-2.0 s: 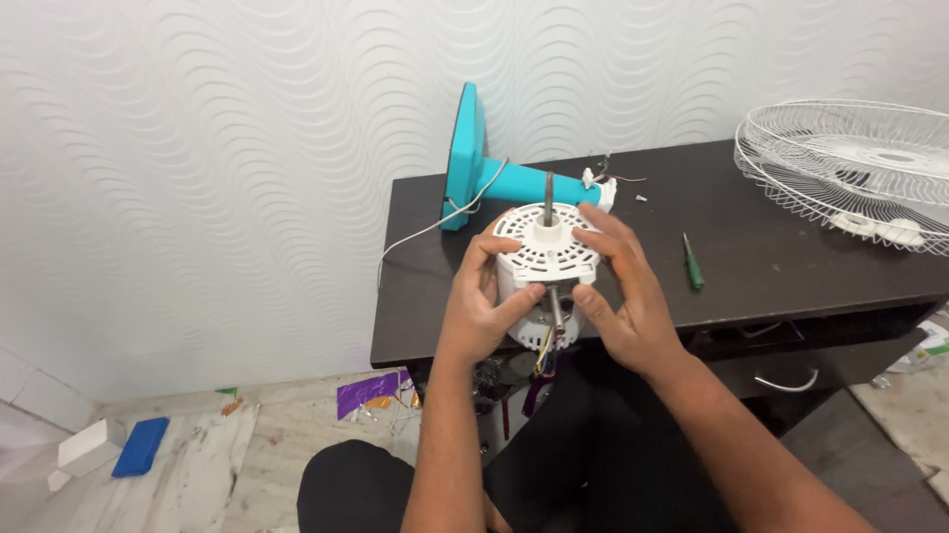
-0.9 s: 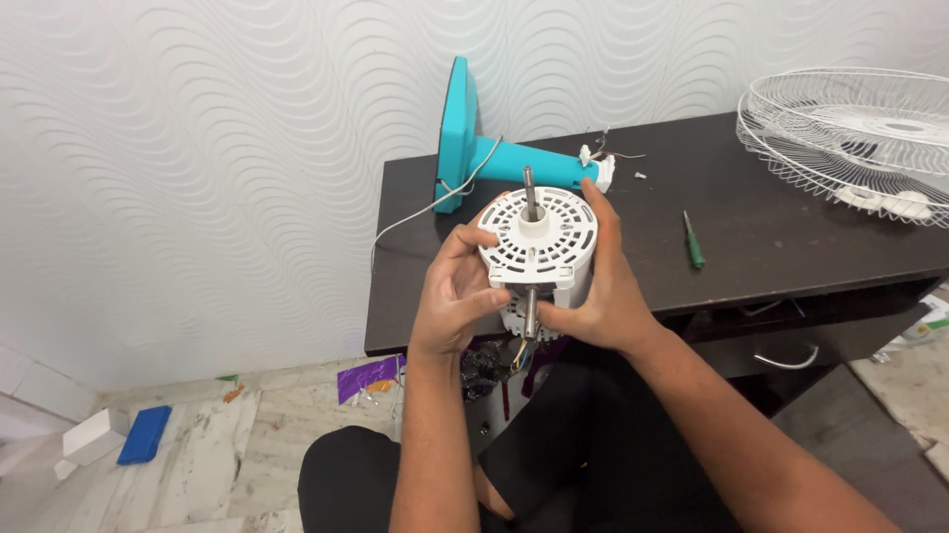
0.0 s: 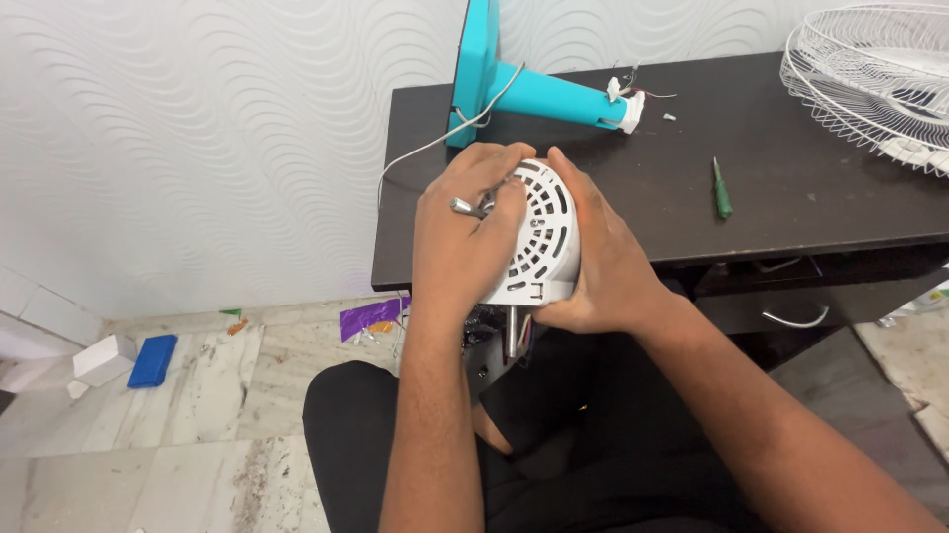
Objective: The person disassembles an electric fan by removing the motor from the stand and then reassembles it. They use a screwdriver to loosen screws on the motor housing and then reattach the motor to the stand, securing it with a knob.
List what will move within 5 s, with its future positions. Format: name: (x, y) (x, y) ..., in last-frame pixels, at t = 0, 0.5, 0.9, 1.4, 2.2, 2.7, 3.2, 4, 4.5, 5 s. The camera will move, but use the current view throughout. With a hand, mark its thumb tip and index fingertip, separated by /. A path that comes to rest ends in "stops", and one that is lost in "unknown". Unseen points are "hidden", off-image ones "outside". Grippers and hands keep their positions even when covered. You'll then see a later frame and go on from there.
white fan motor with vented housing: (529, 237) (556, 243) (579, 230) (573, 214) (539, 200) (558, 196) (560, 204) (573, 189) (583, 201) (582, 207)
left hand: (510, 187)/(526, 154) (536, 189)/(555, 162) (574, 173)/(576, 156) (570, 154)/(566, 147) (519, 166)/(510, 139) (602, 252)/(502, 131) (592, 243)/(522, 169) (606, 226)/(535, 183) (537, 197)/(526, 150) (538, 222)/(541, 158)
right hand: (529, 307)/(560, 154) (539, 308)/(568, 144) (579, 289)/(580, 152) (576, 239)/(585, 161) (580, 176)/(556, 133) (561, 175)/(564, 133) (551, 222)/(549, 133) (582, 177)/(645, 118) (590, 204)/(683, 137) (606, 228)/(647, 156)

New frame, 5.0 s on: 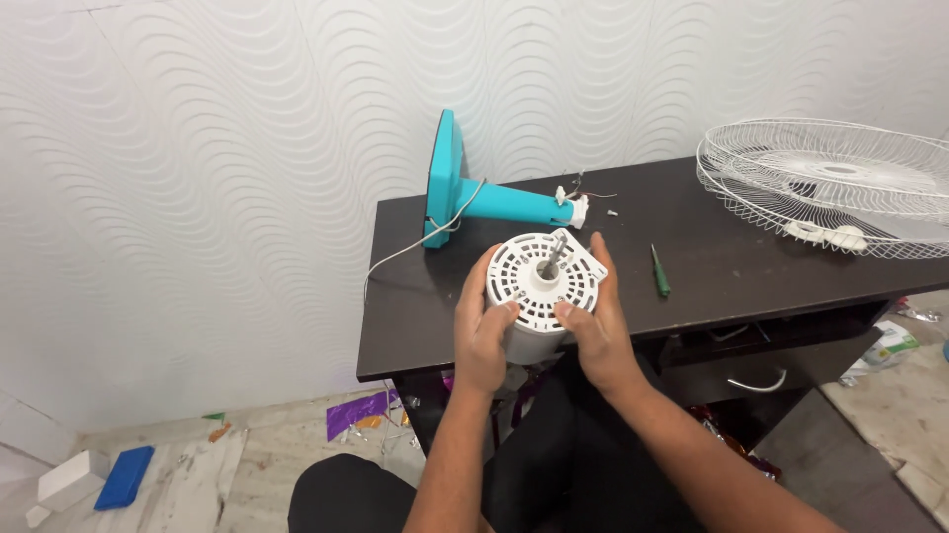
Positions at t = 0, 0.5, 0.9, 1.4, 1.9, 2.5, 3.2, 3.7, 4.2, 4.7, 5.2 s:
left hand: (506, 308)/(505, 254) (468, 289)/(505, 260) (467, 287)/(509, 261) (478, 291)/(509, 264) (477, 288)/(497, 251) (483, 291)/(510, 258) (575, 318)/(491, 254) (544, 298)/(495, 252) (568, 300)/(491, 253) (583, 317)/(515, 279) (578, 299)/(515, 280)
right hand: (566, 309)/(595, 246) (580, 301)/(565, 277) (580, 299)/(567, 275) (575, 301)/(563, 279) (582, 300)/(569, 263) (578, 303)/(567, 266) (585, 290)/(583, 260) (554, 314)/(583, 272) (641, 276)/(636, 269) (662, 274)/(671, 265) (632, 286)/(627, 267)

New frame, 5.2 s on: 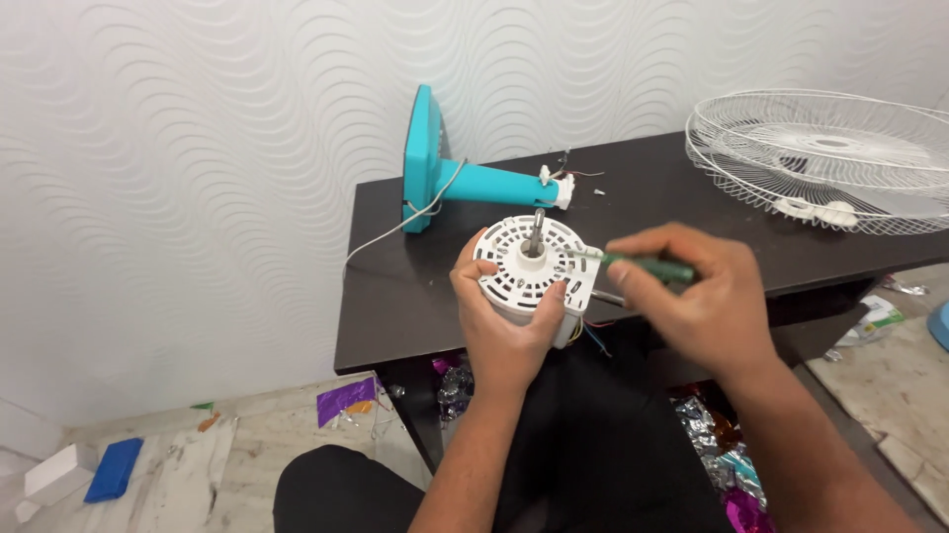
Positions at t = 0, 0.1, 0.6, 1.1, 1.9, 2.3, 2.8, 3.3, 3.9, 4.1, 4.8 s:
white fan motor with vented housing: (535, 275) (536, 275) (534, 267) (528, 264) (517, 269) (531, 264) (537, 264) (535, 267) (531, 270) (516, 267) (508, 262)
green screwdriver: (638, 264) (615, 295) (562, 287) (563, 284) (538, 263) (556, 303) (540, 328) (626, 275) (625, 265) (596, 281) (575, 274)
left hand: (562, 285)/(496, 266) (559, 288)/(486, 254) (574, 295)/(488, 251) (585, 298)/(488, 265) (589, 302)/(491, 268) (569, 294)/(490, 262) (585, 297)/(490, 261) (584, 303)/(476, 249) (526, 292)/(474, 240) (515, 299)/(453, 231) (495, 266)/(451, 228)
right hand: (618, 270)/(613, 250) (590, 300)/(585, 278) (549, 291)/(552, 279) (553, 275)/(562, 273) (529, 259)/(546, 254) (549, 294)/(553, 297) (536, 336)/(538, 315) (623, 287)/(632, 261) (596, 284)/(592, 267) (560, 311)/(561, 276) (581, 322)/(559, 273)

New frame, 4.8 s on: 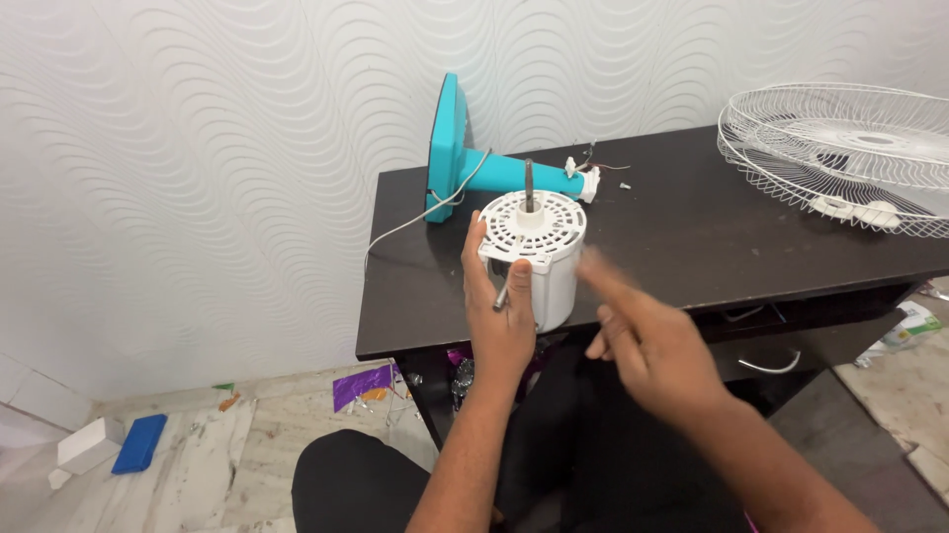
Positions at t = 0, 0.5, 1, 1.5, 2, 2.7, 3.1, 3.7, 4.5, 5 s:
white fan motor with vented housing: (535, 255) (537, 259) (541, 262) (541, 270) (547, 270) (559, 271) (557, 271) (562, 273) stops
green screwdriver: (605, 268) (591, 262) (589, 255) (572, 268) (576, 282) (591, 273) (651, 237) (683, 251) (663, 307) (666, 321)
left hand: (523, 258)/(479, 219) (487, 254)/(475, 219) (483, 258)/(485, 221) (471, 261)/(494, 228) (473, 259)/(501, 232) (508, 259)/(521, 241) (496, 261)/(511, 240) stops
right hand: (606, 319)/(586, 269) (592, 269)/(586, 247) (593, 255)/(588, 242) (570, 266)/(566, 257) (572, 282)/(571, 275) (577, 272)/(583, 260) (649, 230)/(642, 233) (695, 232)/(678, 230) (684, 286)/(664, 286) (678, 306)/(664, 302)

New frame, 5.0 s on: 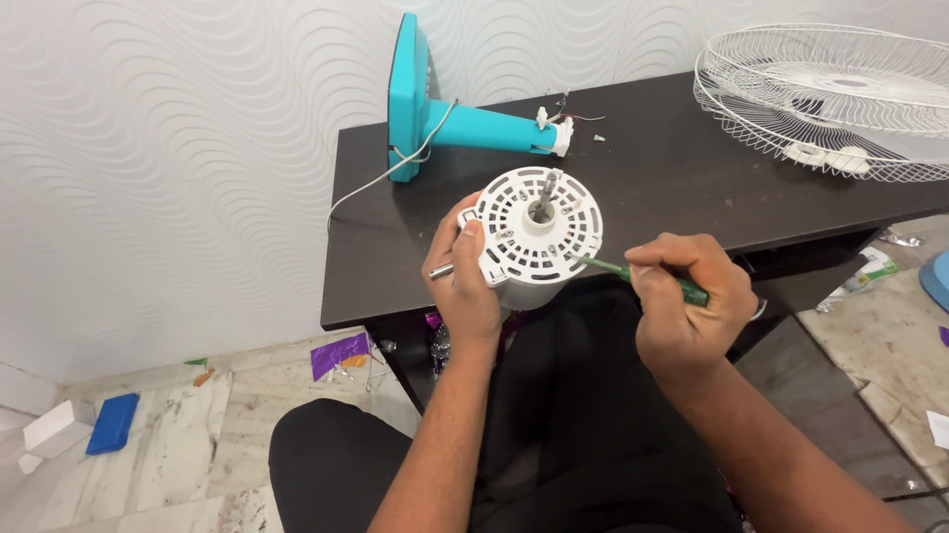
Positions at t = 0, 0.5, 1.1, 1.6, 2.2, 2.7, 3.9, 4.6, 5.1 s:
green screwdriver: (641, 277) (646, 277) (629, 205) (603, 199) (572, 200) (583, 196) (591, 198) (610, 193) (592, 198)
left hand: (467, 226)/(482, 200) (468, 225)/(483, 199) (469, 228)/(482, 200) (472, 229)/(485, 200) (478, 235)/(490, 201) (477, 234)/(487, 200) (482, 236)/(492, 195) stops
right hand: (652, 261)/(638, 257) (656, 256)/(643, 256) (612, 209)/(613, 192) (586, 207)/(597, 165) (536, 213)/(563, 152) (576, 194)/(589, 126) (576, 202)/(593, 139) (583, 189)/(620, 136) (573, 203)/(597, 145)

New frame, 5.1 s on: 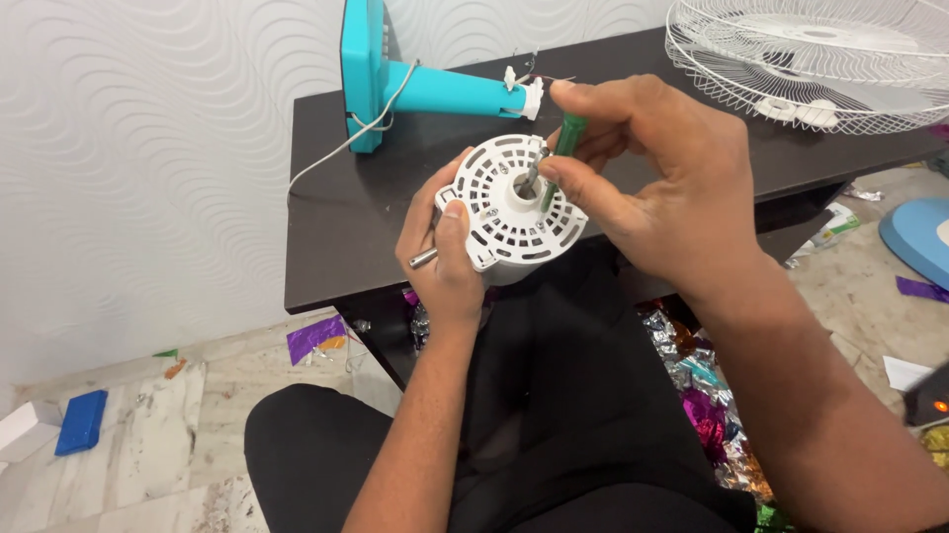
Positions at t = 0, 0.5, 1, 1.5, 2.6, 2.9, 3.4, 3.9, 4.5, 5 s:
green screwdriver: (560, 158) (570, 158) (569, 165) (569, 172) (561, 168) (558, 166) (560, 175) (576, 190) (581, 174) (578, 177)
right hand: (540, 165)/(563, 98) (571, 172)/(581, 142) unknown

